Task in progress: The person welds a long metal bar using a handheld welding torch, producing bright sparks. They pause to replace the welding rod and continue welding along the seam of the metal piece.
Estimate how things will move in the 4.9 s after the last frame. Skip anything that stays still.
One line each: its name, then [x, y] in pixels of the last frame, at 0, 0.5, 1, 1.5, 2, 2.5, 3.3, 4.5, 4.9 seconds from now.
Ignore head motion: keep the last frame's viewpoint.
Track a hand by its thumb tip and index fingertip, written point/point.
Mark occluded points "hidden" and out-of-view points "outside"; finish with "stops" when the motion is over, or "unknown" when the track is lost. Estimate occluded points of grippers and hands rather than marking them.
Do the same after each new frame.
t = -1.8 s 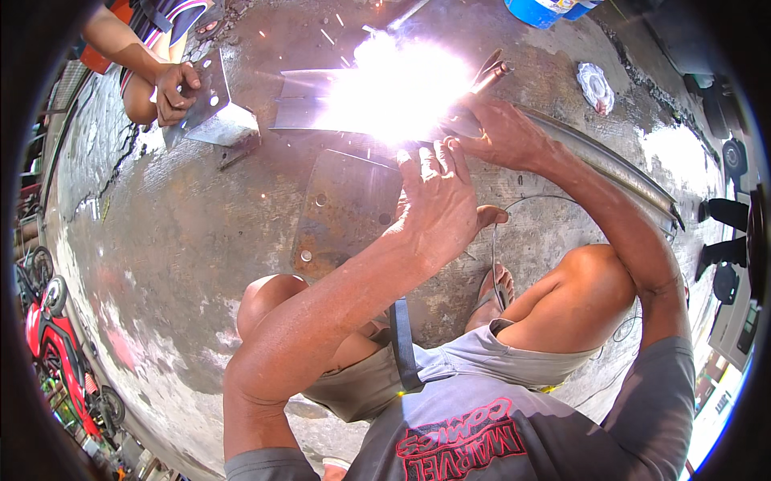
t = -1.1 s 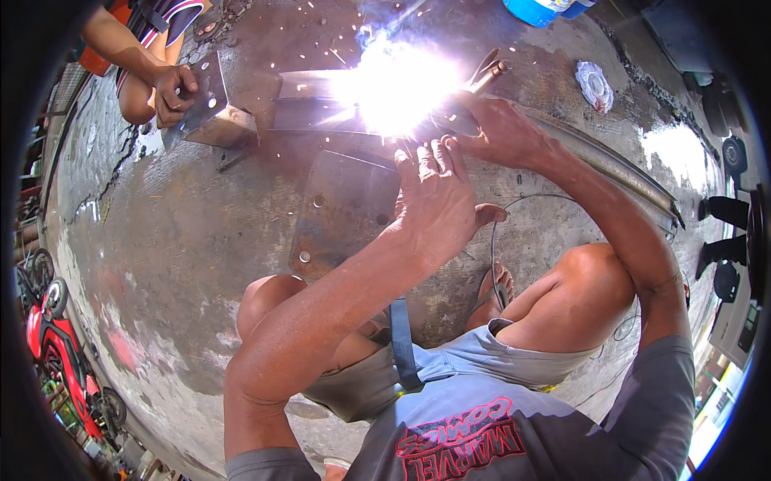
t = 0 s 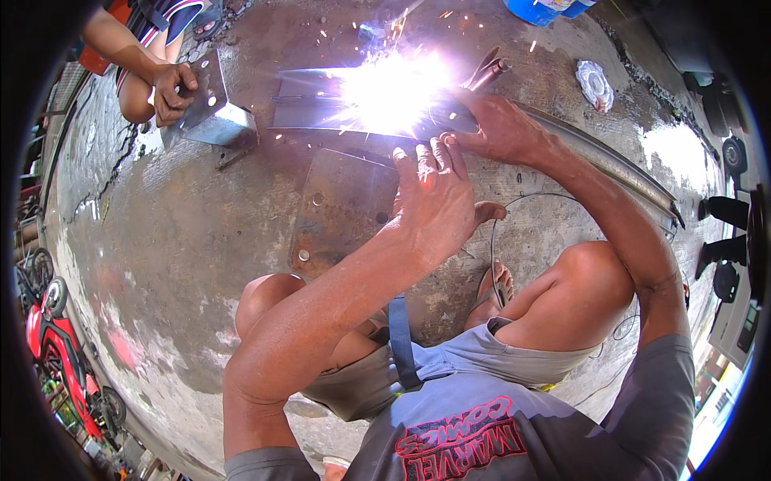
black welding electrode holder: [455, 113] [456, 114] [458, 113] [458, 112] [480, 96] [510, 133] [484, 138] [489, 147] [488, 147]
left hand: [499, 211]/[441, 140] [501, 212]/[443, 139] [502, 208]/[444, 132] [504, 213]/[444, 139] [514, 223]/[472, 134] [532, 280]/[530, 197] [516, 271]/[509, 199] [479, 308]/[492, 252] [476, 308]/[491, 252]
right hand: [448, 136]/[452, 102] [446, 137]/[450, 104] [449, 124]/[445, 92] [450, 130]/[446, 90] [474, 129]/[479, 83] [503, 171]/[519, 126] [475, 171]/[484, 127] stops

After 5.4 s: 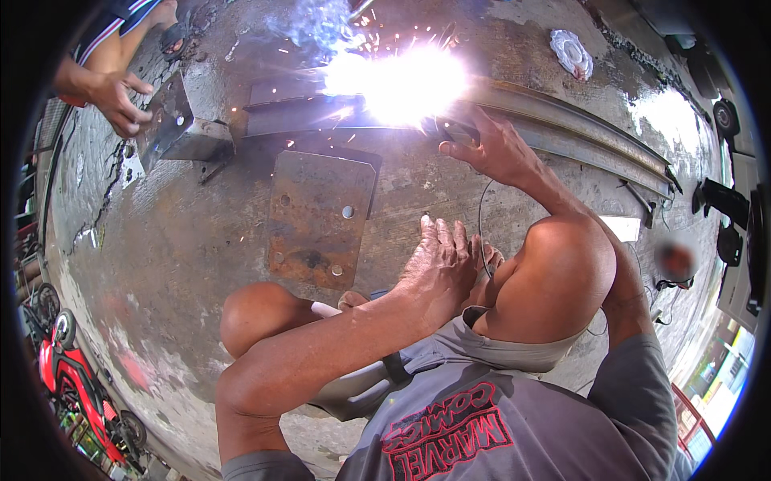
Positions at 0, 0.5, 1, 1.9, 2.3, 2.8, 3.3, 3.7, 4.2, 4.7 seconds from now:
black welding electrode holder: [458, 126] [459, 129] [456, 129] [457, 128] [468, 131] [518, 160] [491, 133] [481, 131] [484, 140] [485, 142]
left hand: [461, 298]/[473, 235] [459, 294]/[472, 234] [457, 294]/[471, 232] [457, 293]/[472, 230] [449, 289]/[462, 234] [458, 313]/[468, 254] [458, 305]/[468, 247] stops
right hand: [443, 150]/[452, 108] [444, 149]/[454, 106] [441, 150]/[458, 108] [442, 148]/[455, 108] [461, 169]/[478, 115] [506, 194]/[527, 161] [481, 165]/[498, 133] [473, 162]/[489, 133] [471, 157]/[478, 129] [469, 157]/[479, 127]

